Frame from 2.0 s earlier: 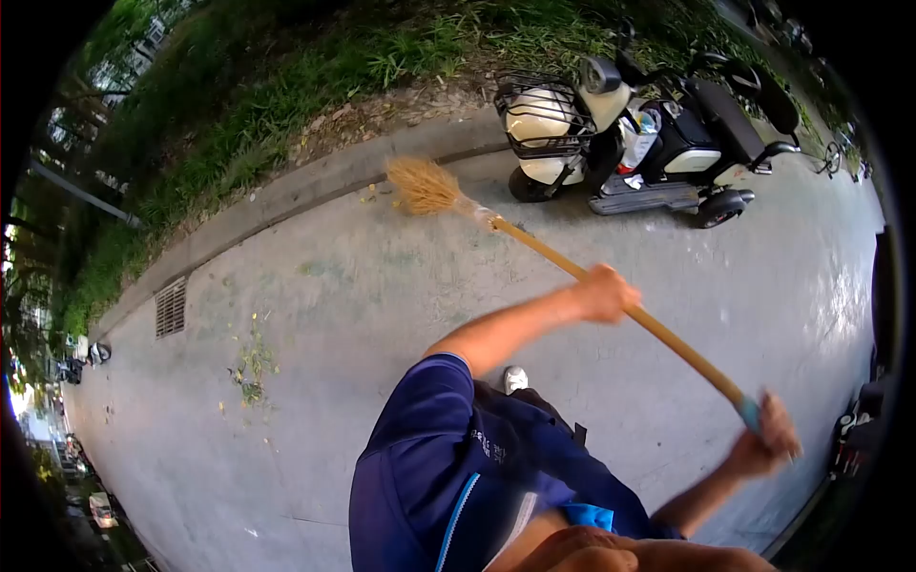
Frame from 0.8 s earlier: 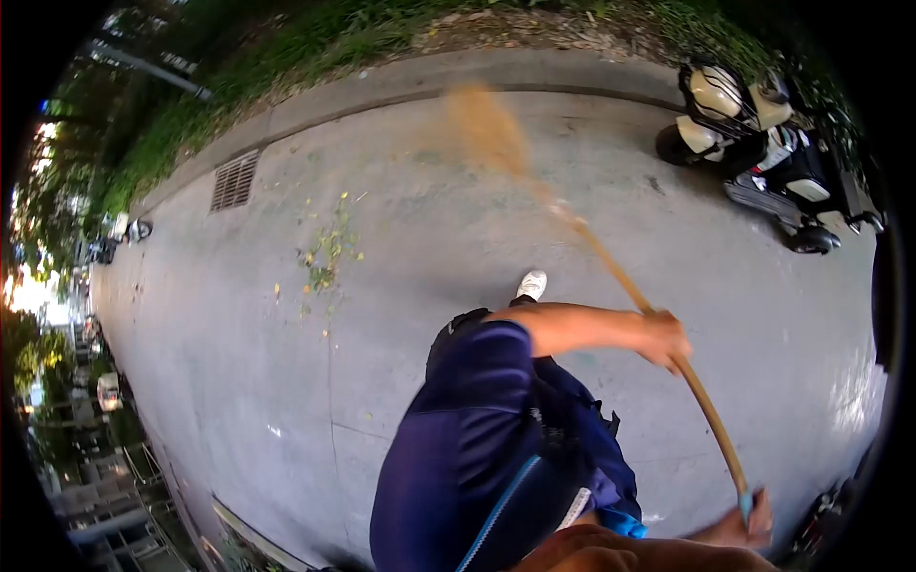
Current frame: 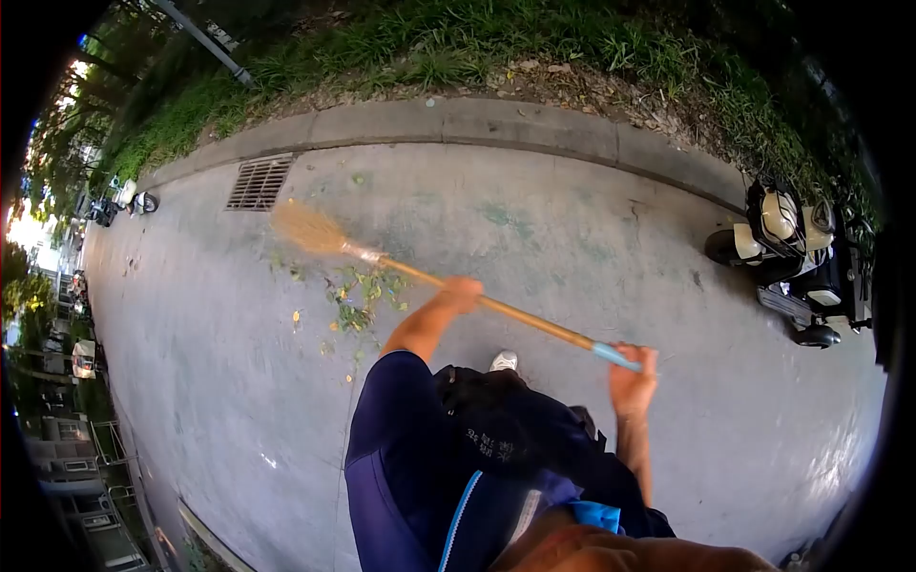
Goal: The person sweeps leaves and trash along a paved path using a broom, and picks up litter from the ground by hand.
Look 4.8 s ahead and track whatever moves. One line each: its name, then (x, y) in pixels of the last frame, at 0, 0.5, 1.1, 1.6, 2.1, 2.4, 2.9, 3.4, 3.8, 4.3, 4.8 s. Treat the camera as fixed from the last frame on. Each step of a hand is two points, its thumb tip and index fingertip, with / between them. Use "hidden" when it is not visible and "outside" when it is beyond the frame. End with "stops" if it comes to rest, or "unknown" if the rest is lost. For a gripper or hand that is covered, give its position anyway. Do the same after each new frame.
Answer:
straw broom with wooden handle: (429, 280) (606, 179) (412, 116) (499, 91) (546, 56) (605, 46) (619, 45) (606, 85) (609, 102) (602, 99) (605, 82)
long clear plastic wrapper: hidden hidden hidden hidden hidden (652, 106) (652, 106) (652, 106) (652, 106) (664, 124) hidden
left hand: (469, 301)/(469, 300) (664, 248)/(663, 245) (479, 137)/(480, 138) (533, 125)/(534, 127) (531, 85)/(534, 83) (566, 92)/(557, 87) (586, 105)/(576, 112) (633, 106)/(630, 106) (639, 122)/(636, 122) (639, 122)/(636, 121) (625, 101)/(624, 100)
right hand: (653, 352)/(641, 351) (820, 426)/(804, 421) (626, 111)/(616, 117) (664, 110)/(658, 120) (641, 66)/(639, 69) (661, 70)/(659, 72) (654, 67)/(652, 70) (668, 99)/(659, 96) (664, 122)/(664, 121) (664, 118)/(664, 116) (687, 181)/(688, 185)

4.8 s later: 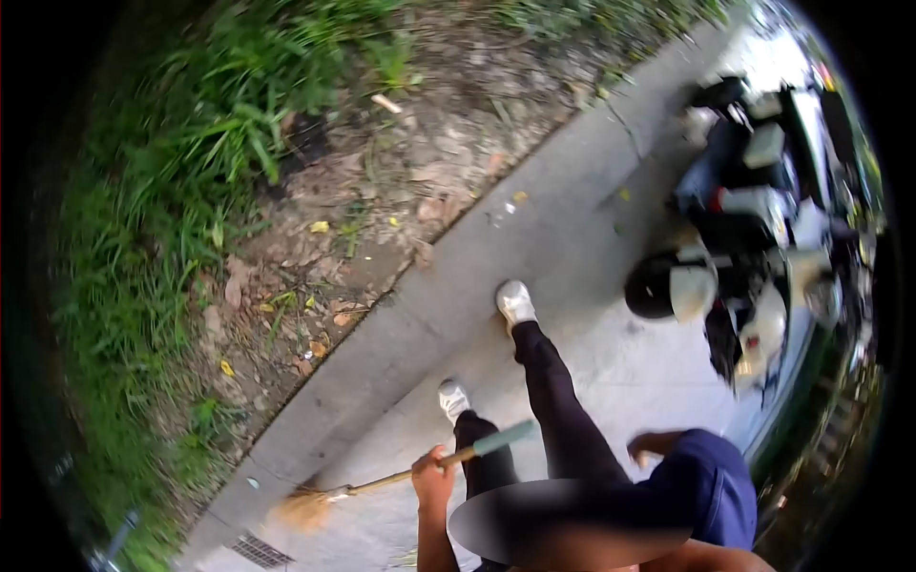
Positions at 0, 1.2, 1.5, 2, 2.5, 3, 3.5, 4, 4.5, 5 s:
straw broom with wooden handle: (394, 479) (573, 552) (617, 439) (650, 482) outside outside outside outside outside outside
left hand: (449, 459)/(442, 452) (617, 556)/(619, 546) (580, 519)/(579, 515) (595, 474)/(595, 469) outside outside outside outside outside outside
right hand: (607, 403)/(608, 401) (675, 551)/(684, 556) outside outside outside outside outside outside outside outside

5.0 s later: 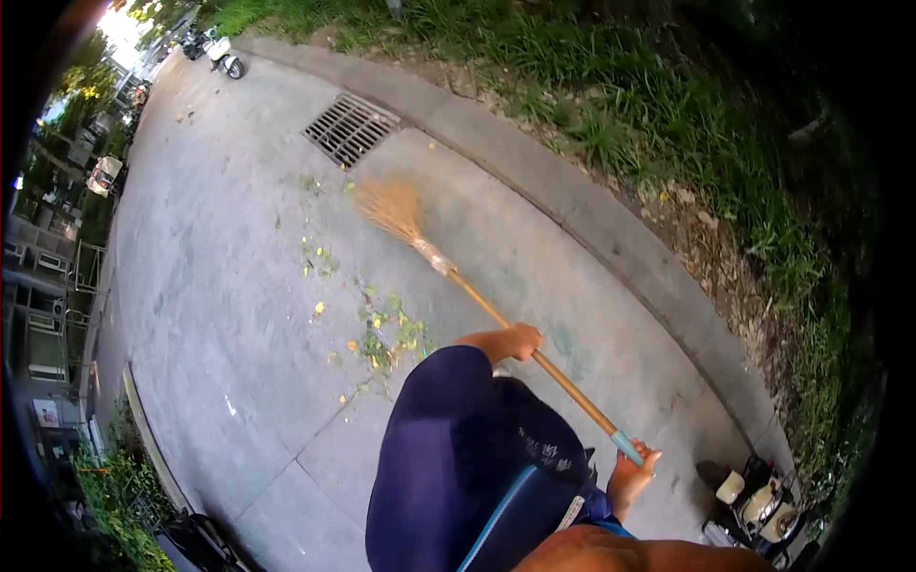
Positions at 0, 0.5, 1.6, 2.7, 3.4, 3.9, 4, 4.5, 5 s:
straw broom with wooden handle: (494, 313) (518, 226) (422, 89) (421, 105) (395, 70) (411, 36) (387, 44) (389, 103) (340, 157)
left hand: (532, 359)/(531, 356) (545, 256)/(545, 254) (471, 102)/(468, 100) (448, 107)/(446, 108) (433, 36)/(432, 36) (444, 43)/(443, 43) (416, 56)/(414, 55) (416, 77)/(413, 78) (371, 163)/(368, 166)
right hand: (666, 460)/(648, 458) (684, 301)/(673, 306) (582, 42)/(573, 50) outside/(443, 1) outside outside outside outside (351, 40)/(358, 43)

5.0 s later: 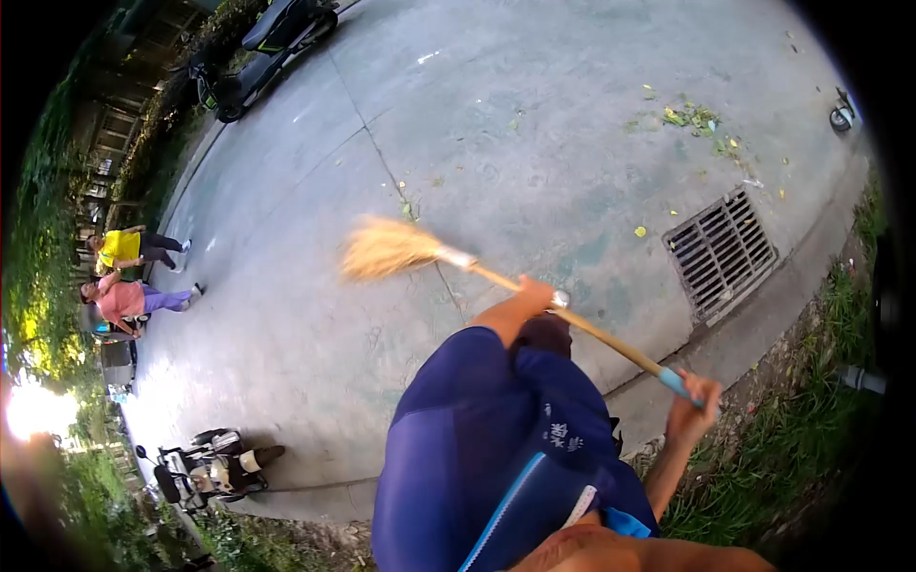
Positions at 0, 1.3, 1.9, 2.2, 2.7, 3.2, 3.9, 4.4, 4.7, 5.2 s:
straw broom with wooden handle: (515, 287) (411, 125) (624, 109) (627, 140) (733, 89) (687, 52) (546, 75) (600, 30) (680, 6) outside
left hand: (543, 311)/(543, 306) (428, 157)/(428, 155) (658, 176)/(659, 173) (665, 190)/(666, 191) (730, 144)/(732, 144) (672, 90)/(675, 93) (483, 34)/(487, 38) (560, 22)/(563, 26) (679, 35)/(680, 38) outside
right hand: (720, 389)/(703, 401) (534, 97)/(533, 105) (819, 288)/(793, 293) (840, 394)/(834, 388) (849, 190)/(835, 193) (784, 86)/(768, 84) outside outside outside outside

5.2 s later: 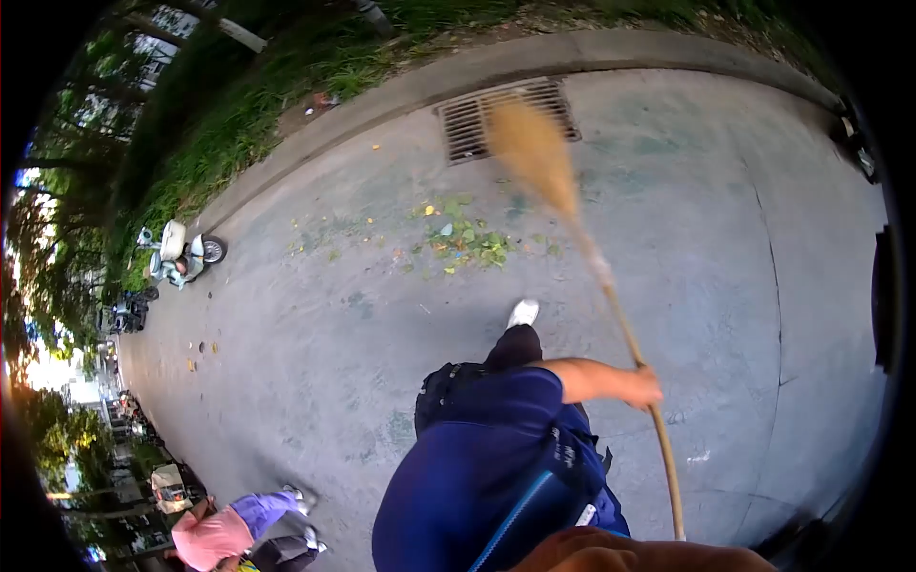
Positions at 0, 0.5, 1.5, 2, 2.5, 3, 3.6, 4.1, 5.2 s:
straw broom with wooden handle: (618, 312) (460, 336) (508, 479) (325, 403) (376, 298) (317, 202) (260, 148) (245, 132) (248, 138)
pile of green and yellow leaves: (465, 240) (465, 240) (465, 240) (244, 342) (256, 305) stops
left hand: (640, 407)/(644, 396) (502, 375)/(503, 371) (485, 558)/(494, 556) (359, 405)/(358, 400) (405, 383)/(409, 371) (360, 224)/(361, 222) (279, 138)/(280, 137) (263, 123)/(265, 122) (260, 125)/(260, 124)
right hand: (705, 554)/(694, 555) (617, 524)/(595, 529) outside (410, 496)/(403, 494) (464, 554)/(449, 548) (358, 224)/(349, 241) (288, 56)/(288, 69) (277, 49)/(277, 57) (296, 87)/(300, 88)

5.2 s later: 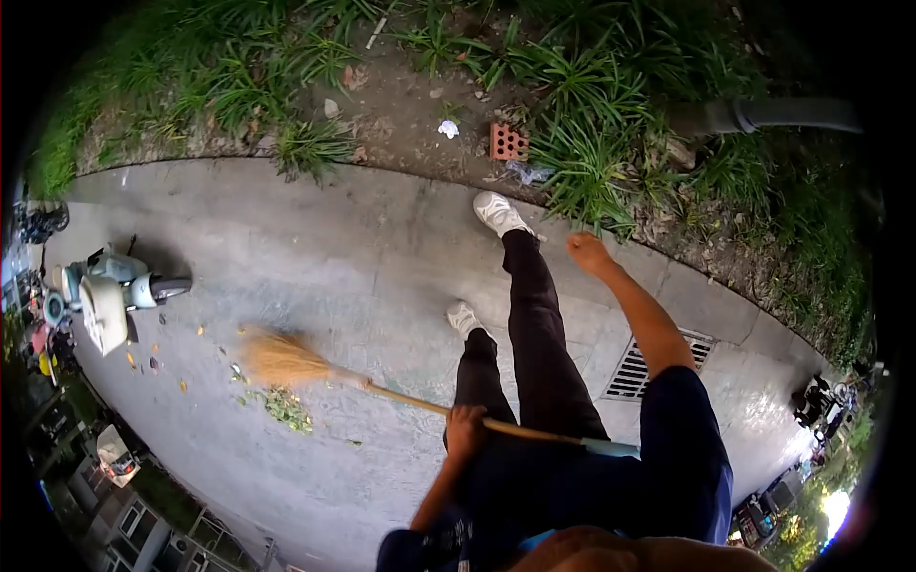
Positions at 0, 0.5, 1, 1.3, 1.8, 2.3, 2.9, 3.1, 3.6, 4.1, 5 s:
straw broom with wooden handle: (415, 402) (394, 329) (381, 316) (378, 325) (374, 341) (364, 356) (361, 415) (353, 435) (489, 409) (383, 464) (415, 554)
crumpled clear plastic bag: (530, 172) (531, 171) (447, 145) (445, 144) (434, 152) (292, 278) stops
crumpled white tissue: (448, 129) (448, 129) (448, 129) (453, 129) (454, 135) (341, 310) stops
left hand: (484, 417)/(483, 412) (499, 352)/(497, 344) (495, 325)/(493, 317) (487, 323)/(487, 316) (474, 325)/(471, 317) (473, 349)/(468, 340) (440, 458)/(435, 449) (485, 491)/(486, 488) (550, 478)/(547, 477) (556, 477)/(558, 473) (509, 475)/(512, 466)
right hand: (567, 246)/(568, 245) (505, 176)/(506, 173) (446, 134)/(459, 129) (445, 137)/(454, 138) (435, 145)/(442, 143) (366, 309)/(371, 308) (423, 434)/(435, 419) (425, 446)/(430, 435) (651, 459)/(654, 457) (452, 465)/(463, 459) (392, 539)/(393, 535)

